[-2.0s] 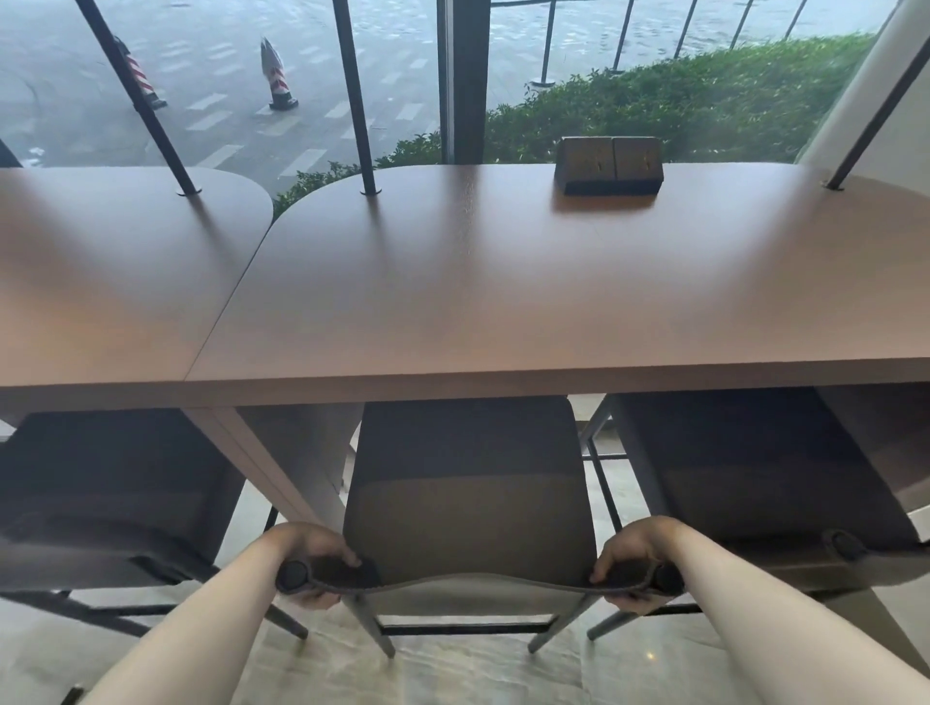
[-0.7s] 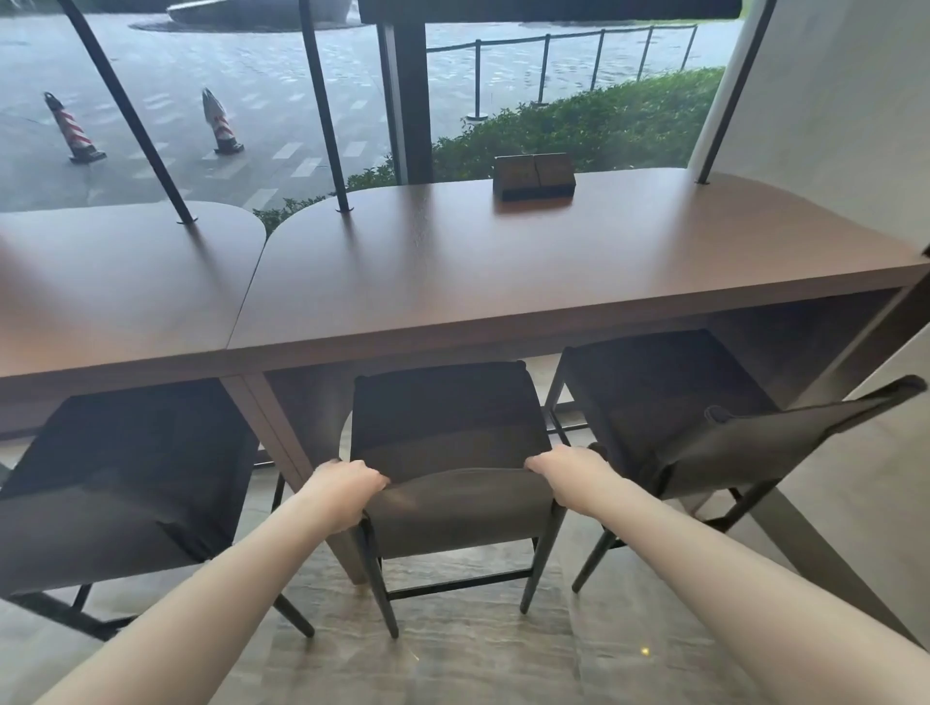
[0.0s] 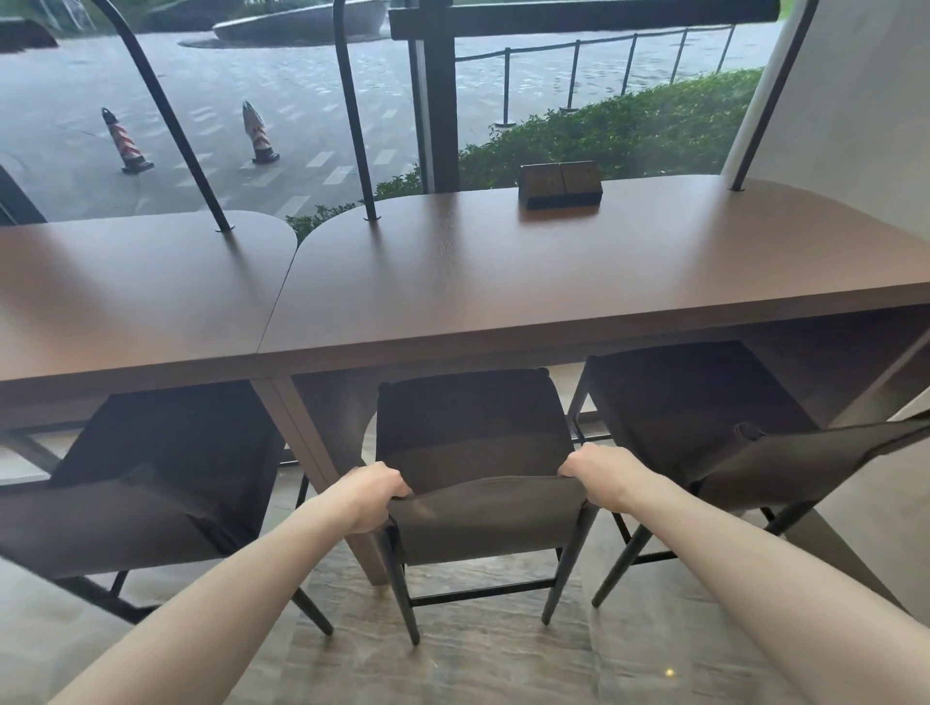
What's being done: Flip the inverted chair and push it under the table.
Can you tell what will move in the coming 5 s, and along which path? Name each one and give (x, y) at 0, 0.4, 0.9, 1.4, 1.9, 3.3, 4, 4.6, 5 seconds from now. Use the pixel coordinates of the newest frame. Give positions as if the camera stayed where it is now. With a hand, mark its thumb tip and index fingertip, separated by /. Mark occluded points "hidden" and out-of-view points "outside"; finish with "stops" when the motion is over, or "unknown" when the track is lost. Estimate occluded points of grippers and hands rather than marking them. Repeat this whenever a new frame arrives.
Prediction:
left hand: (373, 495)/(412, 499) (390, 501)/(415, 500) (362, 434)/(373, 424) outside unknown
right hand: (600, 477)/(568, 482) (588, 477)/(567, 484) (426, 429)/(408, 399) (41, 547)/(22, 509) outside unknown

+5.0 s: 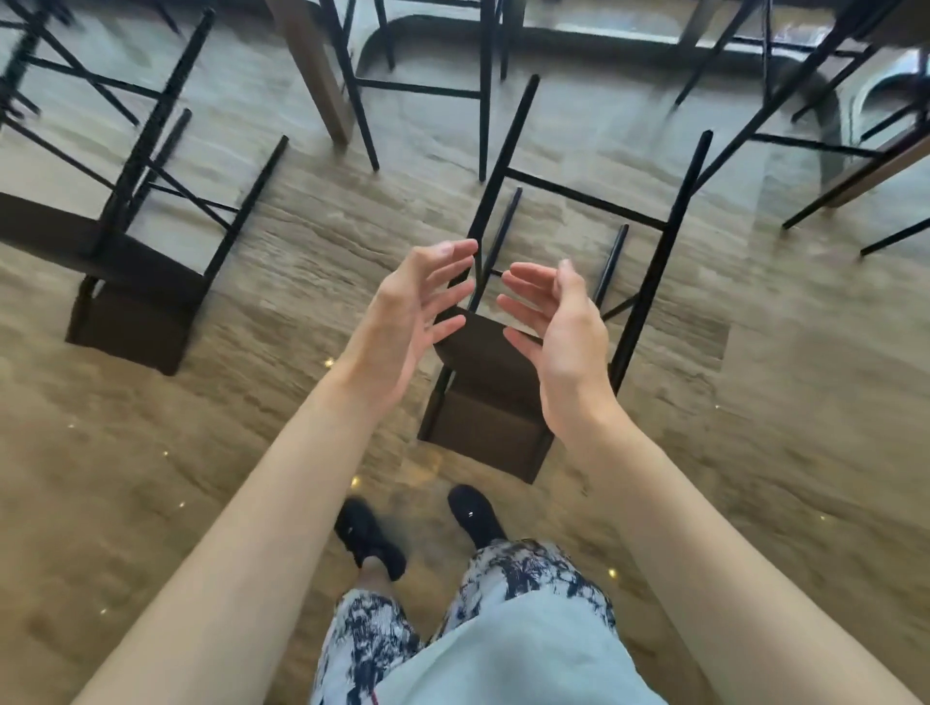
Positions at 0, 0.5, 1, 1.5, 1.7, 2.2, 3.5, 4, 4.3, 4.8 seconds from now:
dark brown bar chair with black legs: (506, 360) (506, 360) (506, 360) (506, 360) (506, 360) (502, 381) (534, 345) (575, 282) (603, 203) (630, 142)
left hand: (446, 250)/(478, 244) (411, 266)/(445, 271) (422, 376)/(452, 396) (436, 438)/(443, 447) (440, 436)/(442, 439) (450, 415)/(433, 410) (441, 392)/(426, 402) (465, 334)/(446, 336) (483, 268)/(483, 247) (555, 201)/(531, 165)
right hand: (564, 264)/(506, 265) (541, 349)/(516, 333) (536, 456)/(527, 445) (530, 499)/(531, 498) (519, 484)/(524, 485) (513, 459)/(534, 460) (565, 452)/(567, 465) (643, 403)/(660, 409) (702, 330)/(718, 299) (752, 237)/(759, 236)

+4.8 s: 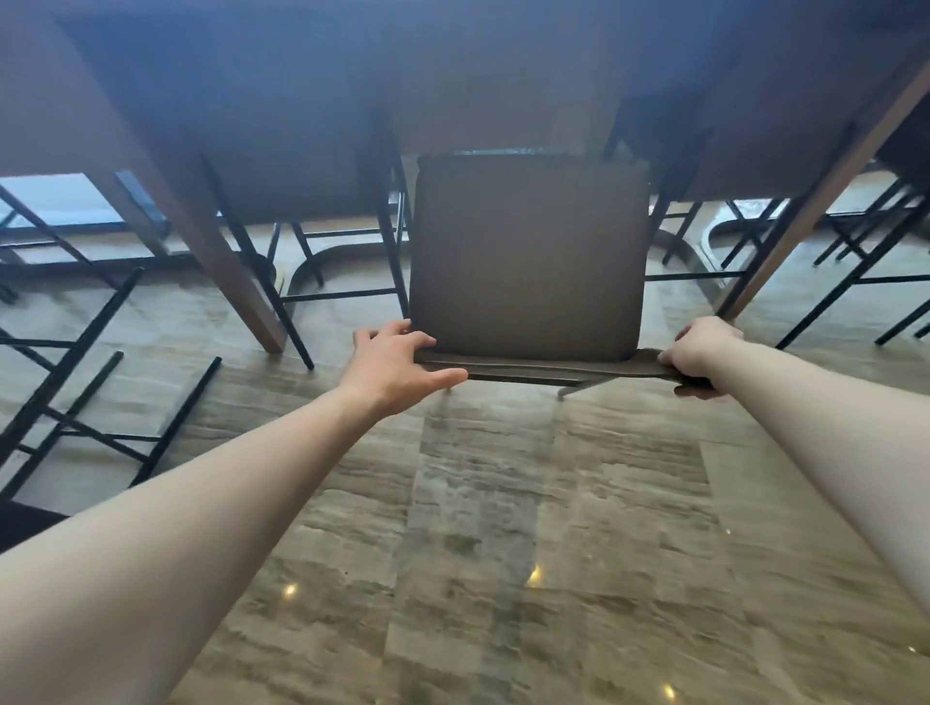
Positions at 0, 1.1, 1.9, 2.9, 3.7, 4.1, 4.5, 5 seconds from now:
dark brown bar chair with black legs: (526, 298) (526, 183) (533, 137) (528, 132) hidden hidden (536, 109) (539, 114)
left hand: (461, 363)/(431, 334) (453, 186)/(457, 169) (460, 128)/(458, 121) (447, 108)/(432, 132) unknown
right hand: (672, 356)/(678, 353) (654, 134)/(660, 158) (641, 119)/(617, 131) (625, 98)/(634, 118) unknown

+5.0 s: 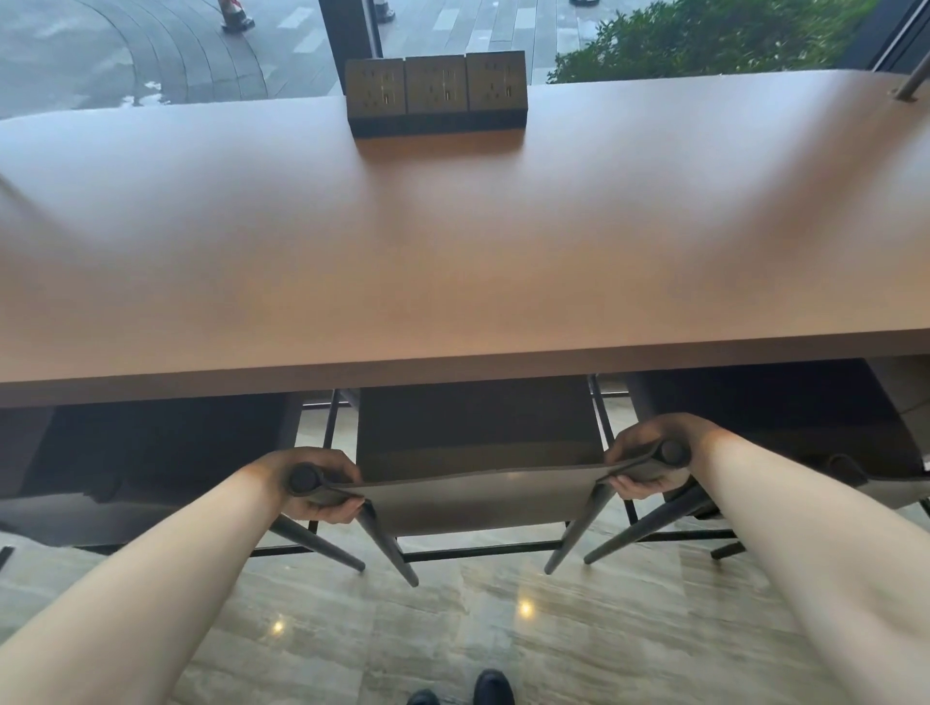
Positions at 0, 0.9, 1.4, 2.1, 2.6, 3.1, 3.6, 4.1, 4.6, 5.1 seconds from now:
left hand: (366, 497)/(369, 501) (368, 499)/(369, 500) (355, 469)/(347, 472) (439, 528)/(435, 476) (422, 499)/(412, 494) (374, 531)/(371, 470) outside unknown

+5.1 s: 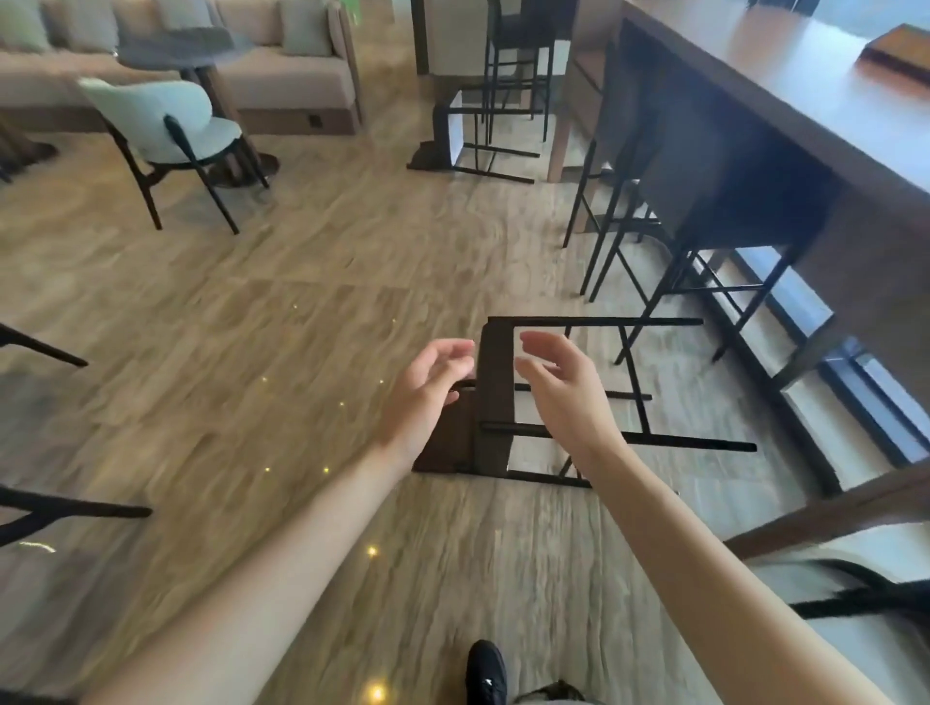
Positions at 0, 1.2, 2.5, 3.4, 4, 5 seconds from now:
dark brown bar chair with black legs: (501, 400) (501, 400) (501, 400) (501, 400) (492, 410) (511, 375)
left hand: (470, 361)/(481, 349) (259, 214)/(280, 220) (442, 228)/(444, 235) (414, 351)/(412, 353) (439, 389)/(440, 382) (446, 355)/(446, 355)
right hand: (521, 354)/(518, 330) (327, 234)/(330, 226) (440, 266)/(443, 262) (395, 405)/(396, 409) (424, 452)/(421, 468) (428, 433)/(421, 438)

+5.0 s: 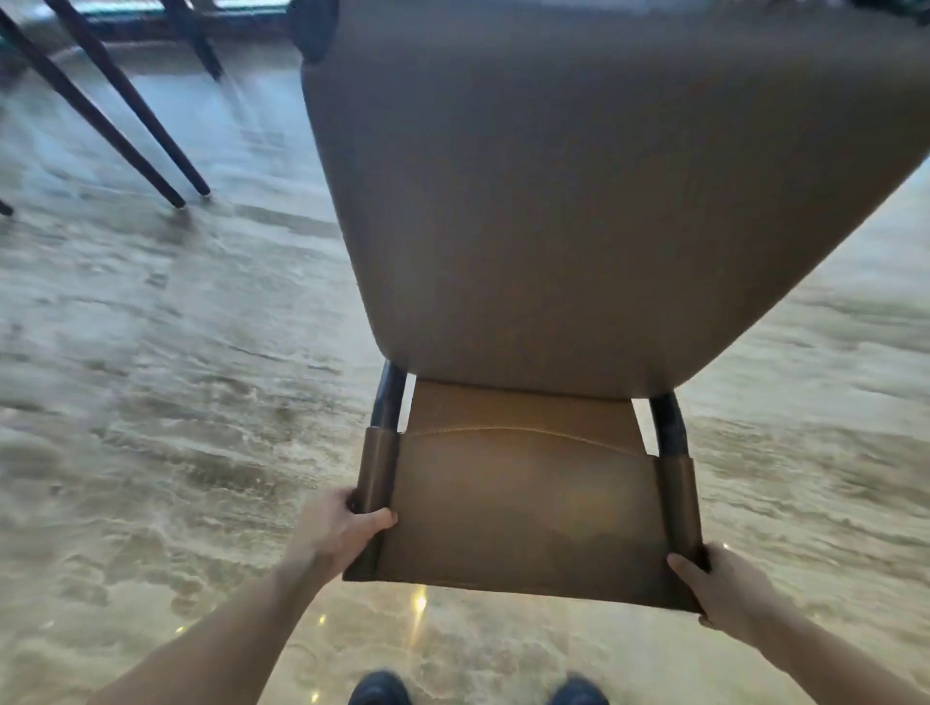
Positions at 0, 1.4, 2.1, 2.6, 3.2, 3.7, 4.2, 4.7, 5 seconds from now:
dark brown bar chair with black legs: (538, 305) outside outside outside outside outside outside outside outside
right hand: (674, 555)/(687, 577) outside outside unknown

